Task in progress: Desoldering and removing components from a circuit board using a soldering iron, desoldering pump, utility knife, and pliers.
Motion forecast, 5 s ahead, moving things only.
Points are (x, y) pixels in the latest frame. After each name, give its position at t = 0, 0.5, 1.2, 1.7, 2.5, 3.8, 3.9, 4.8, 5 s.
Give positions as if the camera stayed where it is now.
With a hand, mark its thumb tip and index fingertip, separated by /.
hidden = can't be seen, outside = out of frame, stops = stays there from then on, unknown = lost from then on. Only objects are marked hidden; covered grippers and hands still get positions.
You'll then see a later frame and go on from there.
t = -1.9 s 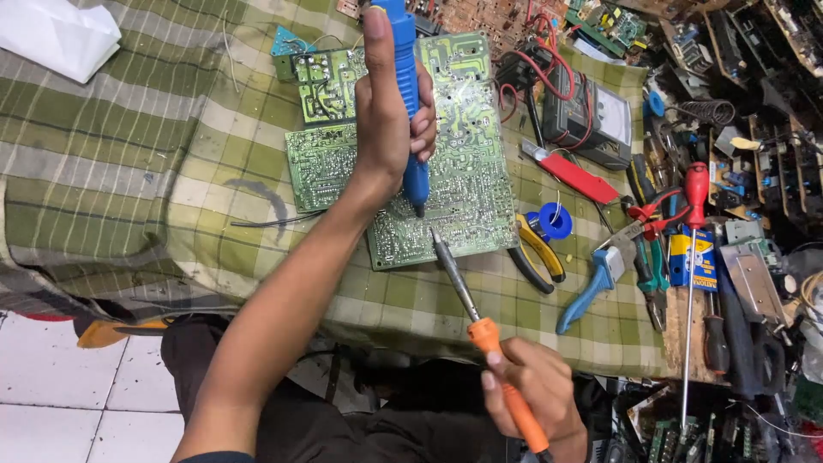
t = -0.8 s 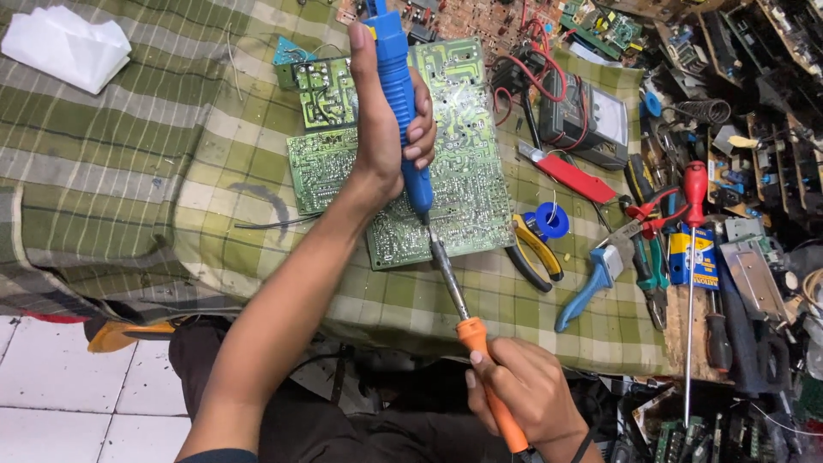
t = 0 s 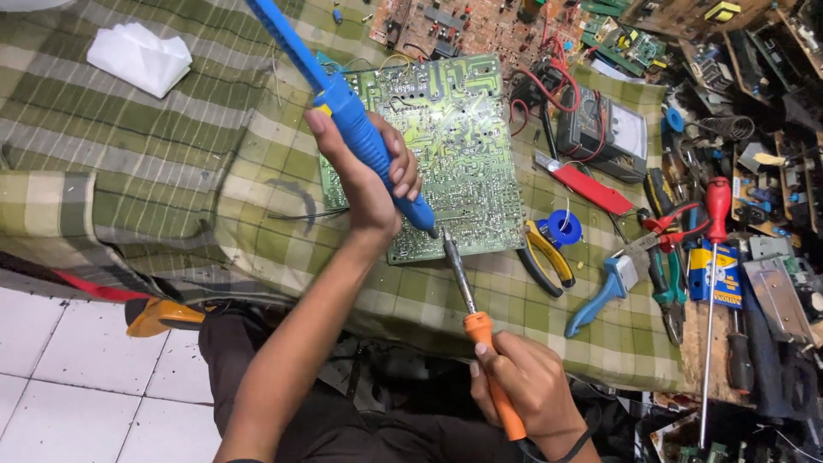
blue desoldering pump: (355, 126) (339, 138) (346, 138) (424, 225) (405, 455) (433, 71) (421, 72) (411, 84) (410, 86)
orange-handled soldering iron: (478, 329) (478, 327) (480, 328) (623, 367) (503, 418) (526, 374) (512, 361) (473, 322) (476, 322)
left hand: (317, 124)/(394, 159) (304, 148)/(387, 162) (320, 148)/(393, 167) (414, 257)/(406, 246) (427, 423)/(417, 453) (411, 41)/(447, 106) (395, 46)/(437, 109) (385, 59)/(434, 110) (384, 59)/(434, 113)
right hand: (482, 359)/(485, 356) (478, 356)/(491, 366) (479, 360)/(490, 366) (623, 408)/(621, 397) outside (536, 408)/(538, 403) (527, 396)/(526, 384) (479, 351)/(478, 343) (484, 353)/(484, 348)

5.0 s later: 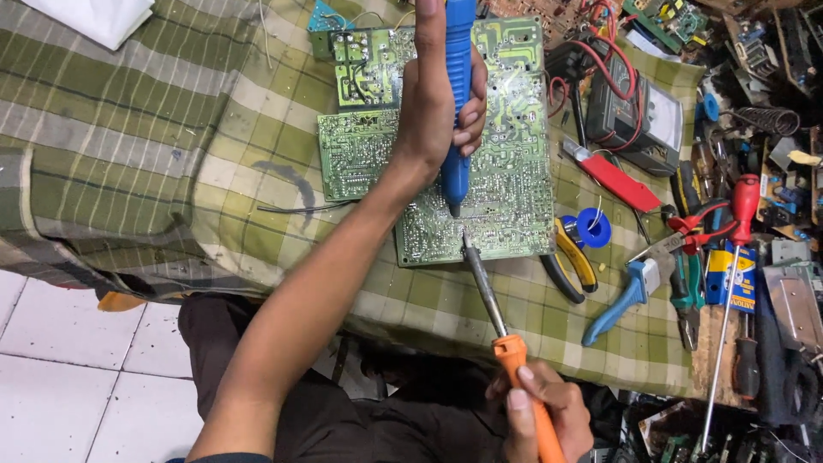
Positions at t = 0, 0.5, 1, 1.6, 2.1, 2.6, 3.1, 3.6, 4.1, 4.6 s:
blue desoldering pump: (458, 62) (451, 60) (454, 61) (454, 61) (446, 64) (465, 72) (475, 82) (497, 88) (511, 161) (447, 458)
orange-handled soldering iron: (509, 351) (503, 354) (516, 351) (510, 353) (509, 354) (513, 356) (520, 362) (522, 369) (632, 390) (661, 427)
left hand: (430, 22)/(480, 98) (420, 22)/(473, 100) (426, 31)/(475, 100) (422, 28)/(473, 102) (412, 22)/(465, 100) (434, 34)/(480, 115) (442, 46)/(486, 127) (478, 68)/(507, 143) (550, 241)/(472, 250) (412, 440)/(418, 445)
right hand: (521, 391)/(517, 382) (510, 389)/(512, 381) (531, 384)/(529, 376) (518, 391)/(520, 383) (519, 387)/(519, 386) (524, 389)/(522, 387) (529, 396)/(524, 392) (535, 403)/(527, 399) (670, 449)/(656, 430) outside

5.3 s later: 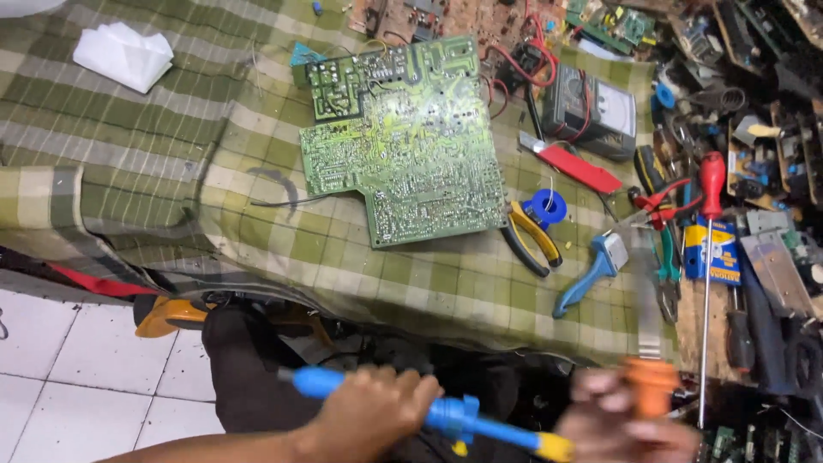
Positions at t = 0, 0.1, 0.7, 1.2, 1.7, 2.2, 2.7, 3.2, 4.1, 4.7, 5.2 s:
blue desoldering pump: (435, 412) (437, 360) (355, 78) (342, 81) (331, 79) (327, 79) (324, 79) (321, 82) (305, 103) (317, 106) (344, 99)
orange-handled soldering iron: (651, 378) (715, 383) (481, 327) (466, 311) (461, 311) (458, 310) (452, 308) (446, 307) (466, 305) (469, 307) (472, 311)
left hand: (437, 389)/(413, 401) (404, 369)/(411, 348) (337, 81)/(391, 125) (324, 82)/(381, 128) (312, 86)/(371, 126) (309, 85)/(369, 128) (306, 87)/(368, 128) (303, 90)/(365, 130) (271, 107)/(357, 135) (283, 110)/(367, 133) (313, 99)/(387, 136)
right hand: (676, 455)/(641, 435) (740, 449)/(710, 421) (492, 364)/(500, 355) (474, 343)/(483, 341) (470, 340)/(479, 344) (466, 342)/(474, 340) (460, 340)/(466, 337) (450, 341)/(456, 337) (480, 334)/(488, 342) (482, 335)/(488, 337) (487, 341)/(490, 340)

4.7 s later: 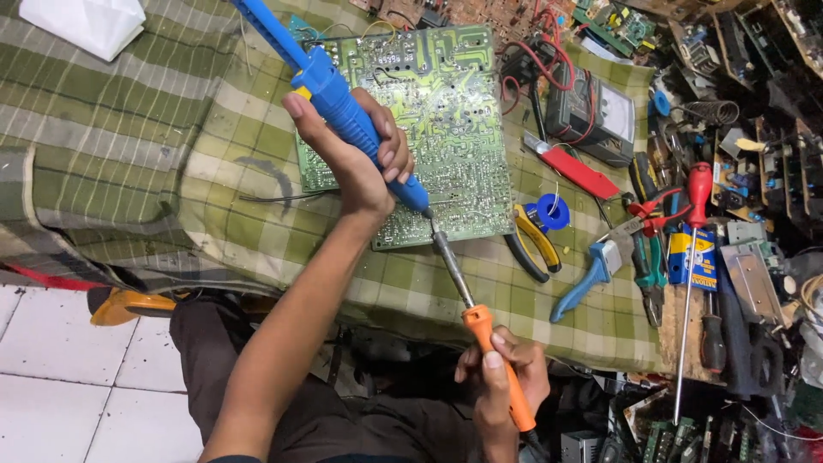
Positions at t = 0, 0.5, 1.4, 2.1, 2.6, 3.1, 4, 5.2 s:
blue desoldering pump: (334, 103) (360, 94) (411, 427) (405, 441) (411, 430) (361, 257) (451, 280) (469, 278)
orange-handled soldering iron: (478, 322) (475, 320) (603, 393) (568, 407) (571, 382) (666, 334) outside (744, 121)
left hand: (296, 105)/(387, 136) (337, 98)/(410, 141) (396, 413)/(395, 414) (425, 417)/(394, 441) (418, 414)/(419, 418) (389, 315)/(353, 286) (461, 300)/(499, 278) (482, 307)/(491, 286)
right hand: (493, 352)/(497, 354) (496, 358)/(497, 356) outside/(612, 452) outside (596, 453)/(588, 431) (654, 367)/(673, 360) outside (604, 176)/(601, 172)

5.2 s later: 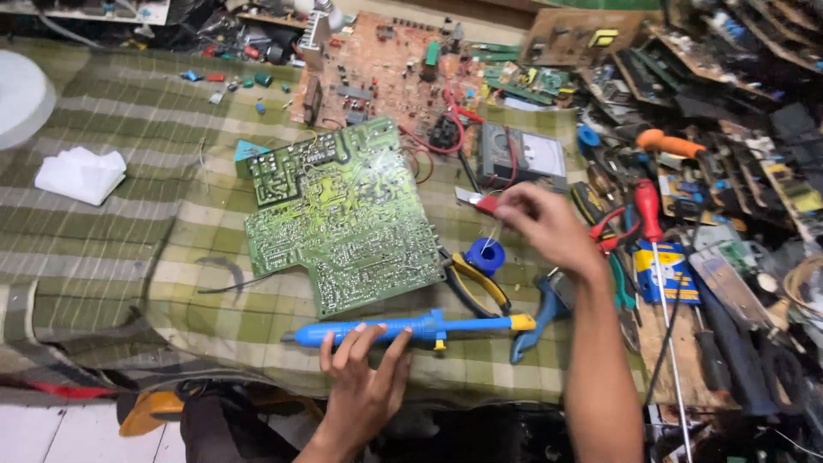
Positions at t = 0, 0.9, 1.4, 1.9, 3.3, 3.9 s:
yellow and black cutting pliers: (471, 282) (471, 282) (464, 264) (491, 235) (521, 220) (514, 217)
blue solder wire spool: (486, 256) (486, 256) (486, 256) (489, 217) (486, 207) (486, 207)
small component with thin wire leads: hidden (482, 196) (378, 110) (373, 115) (468, 225) (471, 227)
left hand: (405, 354)/(407, 332) (472, 203)/(460, 204) (380, 119)/(373, 112) (379, 123)/(375, 120) (470, 232)/(460, 220) (469, 234)/(468, 222)
right hand: (498, 214)/(496, 210) (504, 208)/(503, 198) (463, 290)/(469, 254) (500, 242)/(504, 236) (483, 232)/(502, 213) (485, 224)/(505, 217)

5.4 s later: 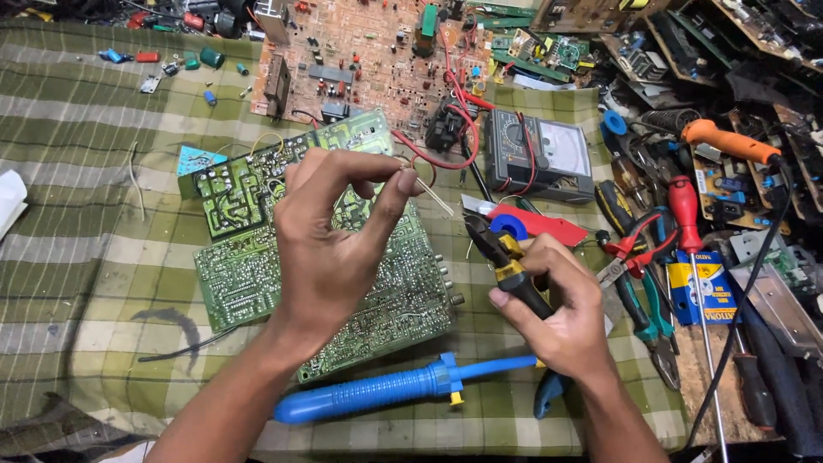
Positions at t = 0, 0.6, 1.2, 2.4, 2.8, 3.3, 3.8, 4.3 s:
yellow and black cutting pliers: (507, 270) (500, 270) (497, 275) (494, 275) (492, 277) (491, 278) (490, 272) (517, 250)
small component with thin wire leads: (427, 189) (433, 196) (432, 198) (431, 199) (430, 200) (428, 204) (436, 200) (449, 229)
left hand: (412, 187)/(405, 184) (419, 189)/(410, 184) (420, 192)/(410, 187) (420, 195)/(410, 192) (419, 195)/(408, 192) (419, 197)/(406, 196) (446, 225)/(431, 187) (444, 239)/(434, 204)
right hand: (494, 291)/(518, 287) (497, 301)/(508, 295) (494, 303)/(498, 296) (493, 304)/(503, 301) (491, 307)/(491, 298) (489, 306)/(502, 306) (485, 299)/(504, 300) (501, 278)/(516, 281)

